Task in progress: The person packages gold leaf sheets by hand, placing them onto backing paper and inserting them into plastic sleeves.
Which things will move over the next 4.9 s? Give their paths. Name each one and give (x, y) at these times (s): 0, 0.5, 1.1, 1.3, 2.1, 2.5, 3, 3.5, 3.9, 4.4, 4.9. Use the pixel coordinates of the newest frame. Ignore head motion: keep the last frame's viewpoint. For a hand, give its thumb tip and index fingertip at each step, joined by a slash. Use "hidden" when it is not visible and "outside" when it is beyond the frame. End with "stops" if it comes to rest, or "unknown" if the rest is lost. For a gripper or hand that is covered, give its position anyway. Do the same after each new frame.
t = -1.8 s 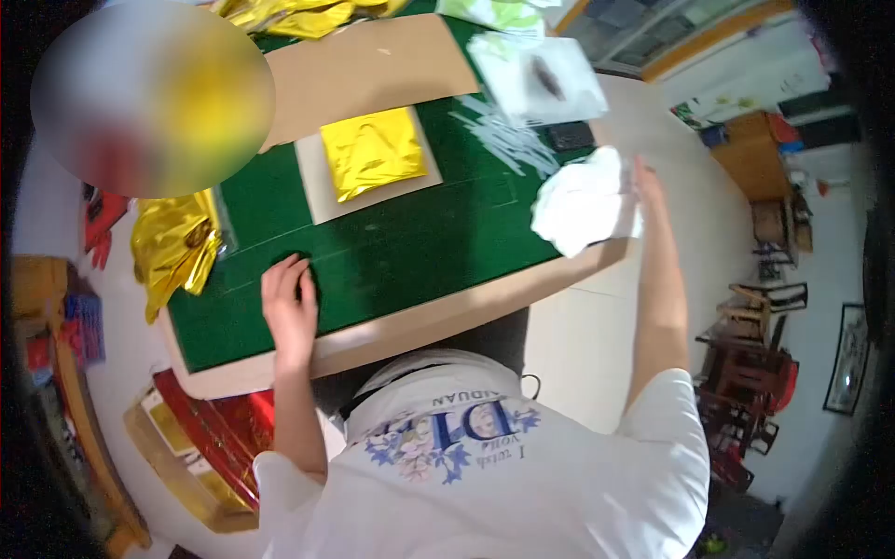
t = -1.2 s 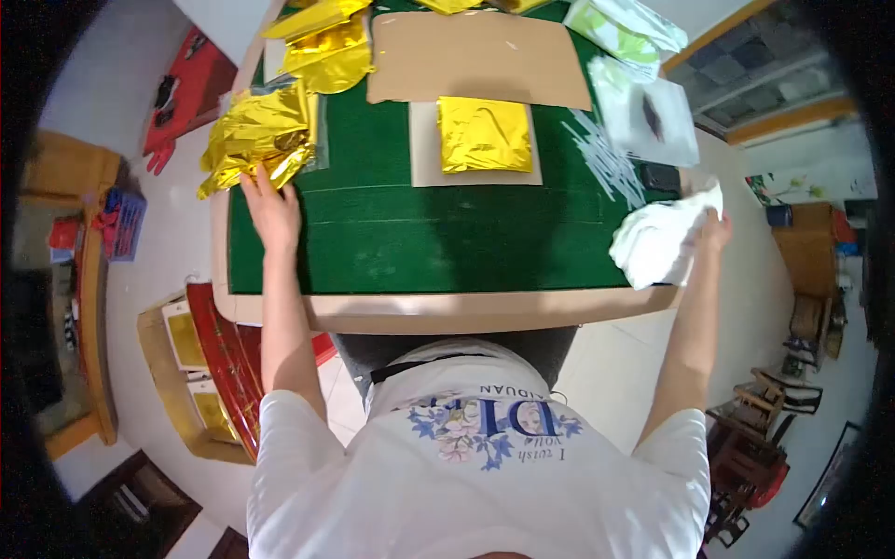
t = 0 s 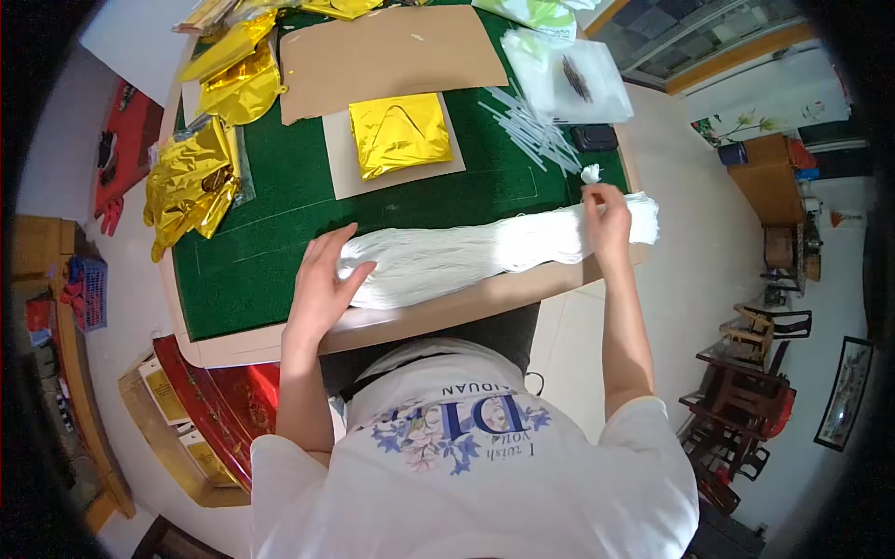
large white string skein: (496, 247) (506, 246) (505, 245) (501, 240) (607, 209) stops
brown cardboard backing card: (394, 144) (394, 144) (394, 144) (394, 144) (394, 144) (394, 144) (393, 143) (400, 156) (408, 184) stops
folded square gold foil: (400, 136) (400, 136) (400, 136) (400, 136) (400, 136) (400, 136) (400, 134) (408, 151) (420, 181) stops
small white string coil: (589, 177) (590, 177) (517, 155) stops
small white string coil: (593, 169) (593, 171) (543, 148) (529, 142) stops
left hand: (369, 267)/(352, 227) (379, 299)/(376, 238) (370, 295)/(368, 251) (394, 263)/(388, 221) (575, 230)/(575, 191) (470, 170)/(471, 151) (330, 164)/(324, 142) (346, 199)/(343, 173) (352, 205)/(346, 179) (362, 152)/(355, 141) (367, 164)/(357, 150)
right hand: (589, 197)/(587, 190) (586, 184)/(593, 168) (492, 189)/(495, 145) (418, 280)/(404, 222) (643, 173)/(669, 173) (594, 161)/(603, 149) (473, 163)/(468, 135) (483, 191)/(475, 162) (482, 185)/(471, 158) (415, 178)/(407, 152) (407, 187)/(398, 156)

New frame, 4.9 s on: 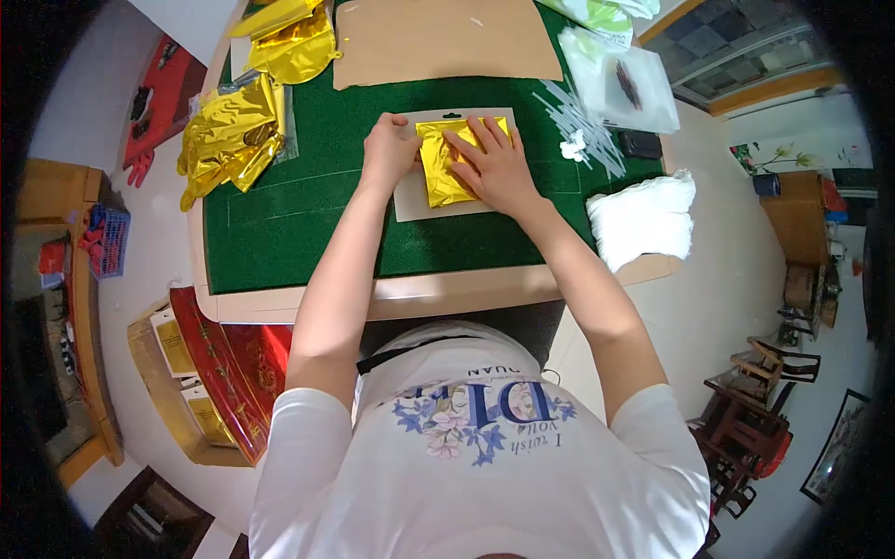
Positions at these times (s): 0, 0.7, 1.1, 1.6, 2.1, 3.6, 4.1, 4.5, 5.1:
folded square gold foil: (464, 161) (459, 161) (461, 159) (477, 158) hidden (483, 158) stops
left hand: (416, 138)/(407, 123) (440, 164)/(430, 132) (479, 162)/(463, 122) (483, 169)/(475, 131) unknown
right hand: (455, 166)/(449, 134) (455, 167)/(450, 133) (479, 151)/(470, 126) (533, 174)/(520, 147) (533, 170)/(515, 146) (518, 148)/(523, 148) (514, 142)/(513, 140) (526, 163)/(511, 146) (528, 166)/(519, 147)

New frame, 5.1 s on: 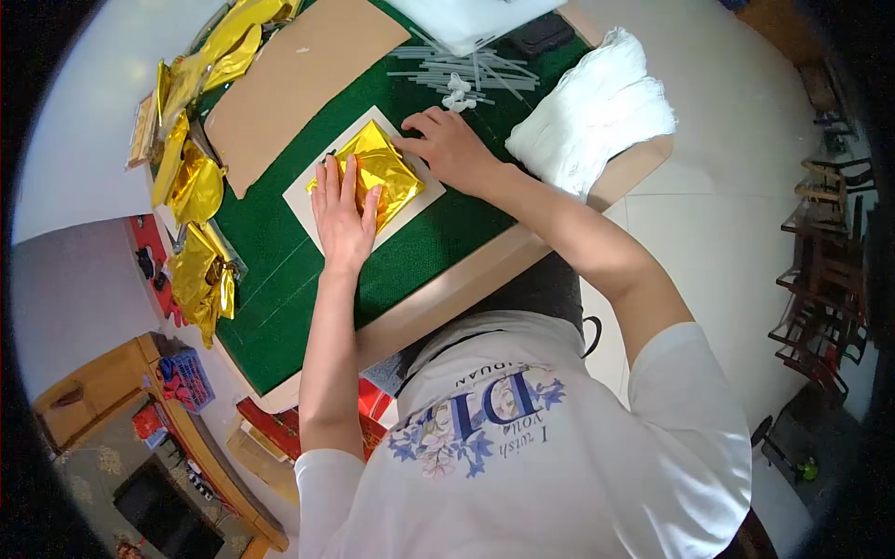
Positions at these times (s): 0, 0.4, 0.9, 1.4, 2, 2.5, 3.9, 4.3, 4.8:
folded square gold foil: (368, 179) (364, 180) (360, 174) (357, 175) (355, 175) (353, 175) stops
left hand: (374, 188)/(348, 157) (422, 214)/(390, 149) (388, 198)/(369, 148) (381, 197)/(367, 148) stops
right hand: (419, 151)/(397, 141) (422, 152)/(395, 140) (427, 151)/(403, 141) (413, 151)/(408, 146) (412, 157)/(412, 150) (399, 156)/(414, 154) (381, 152)/(385, 143) (392, 178)/(387, 172) (397, 199)/(381, 189)

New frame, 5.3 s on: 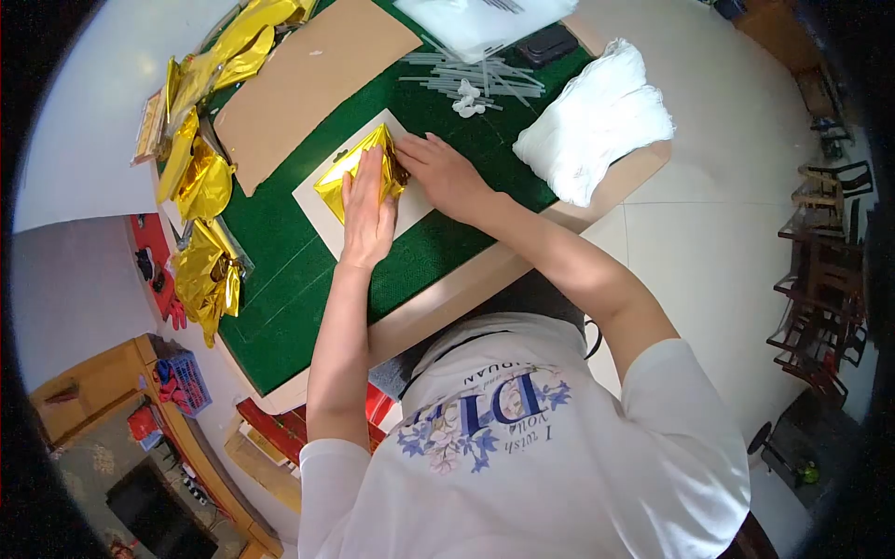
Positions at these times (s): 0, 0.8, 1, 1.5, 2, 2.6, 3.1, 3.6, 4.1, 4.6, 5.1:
small white string coil: (464, 106) (464, 106) (464, 106) (464, 106) (464, 106) (464, 106) (462, 106) (436, 131) stops
right hand: (415, 173)/(396, 153) (401, 189)/(385, 171) (410, 211)/(393, 192) (425, 206)/(406, 182) (397, 193)/(394, 189) (393, 179)/(393, 171) (470, 112)/(474, 108) (389, 182)/(391, 176) (430, 204)/(404, 184) (411, 211)/(398, 198) (451, 176)/(427, 155)

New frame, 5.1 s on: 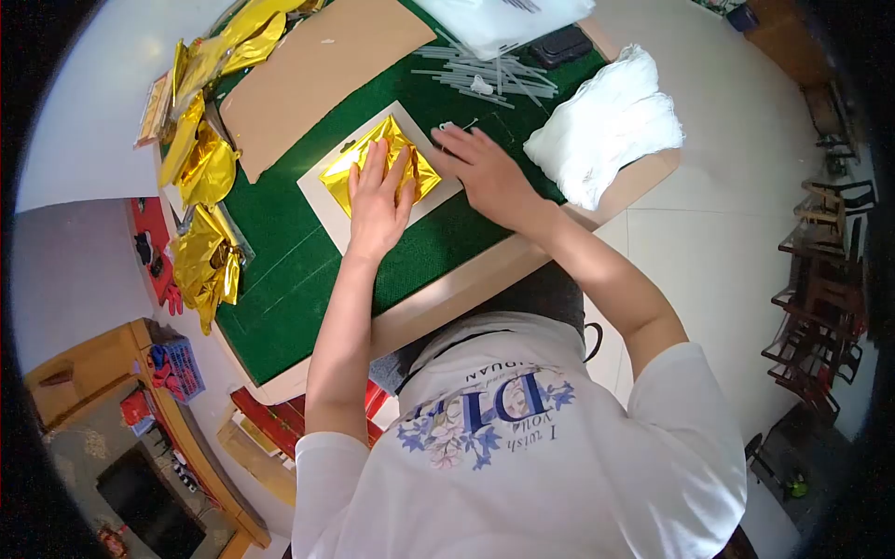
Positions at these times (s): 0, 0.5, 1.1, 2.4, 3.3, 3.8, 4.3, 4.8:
left hand: (409, 182)/(404, 150) (413, 185)/(398, 147) (415, 185)/(400, 146) (405, 181)/(397, 147) (390, 184)/(372, 153) (383, 187)/(359, 158) (373, 189)/(337, 165) (353, 190)/(314, 171)
right hand: (461, 172)/(437, 150) (407, 143)/(415, 137) (401, 142)/(388, 124) (441, 190)/(416, 167) (402, 150)/(386, 126) (370, 168)/(367, 131) (378, 166)/(376, 125) unknown

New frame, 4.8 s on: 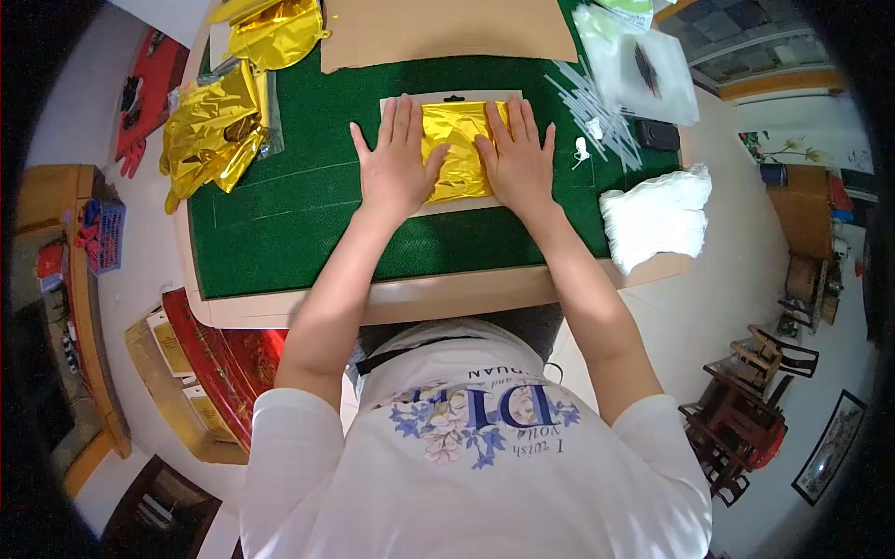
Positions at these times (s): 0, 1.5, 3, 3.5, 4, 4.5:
clear plastic sleeve: hidden hidden (642, 66) (635, 64) (631, 58) (442, 39)
left hand: (440, 145)/(411, 102) (460, 164)/(449, 120) (363, 110)/(347, 84) stops

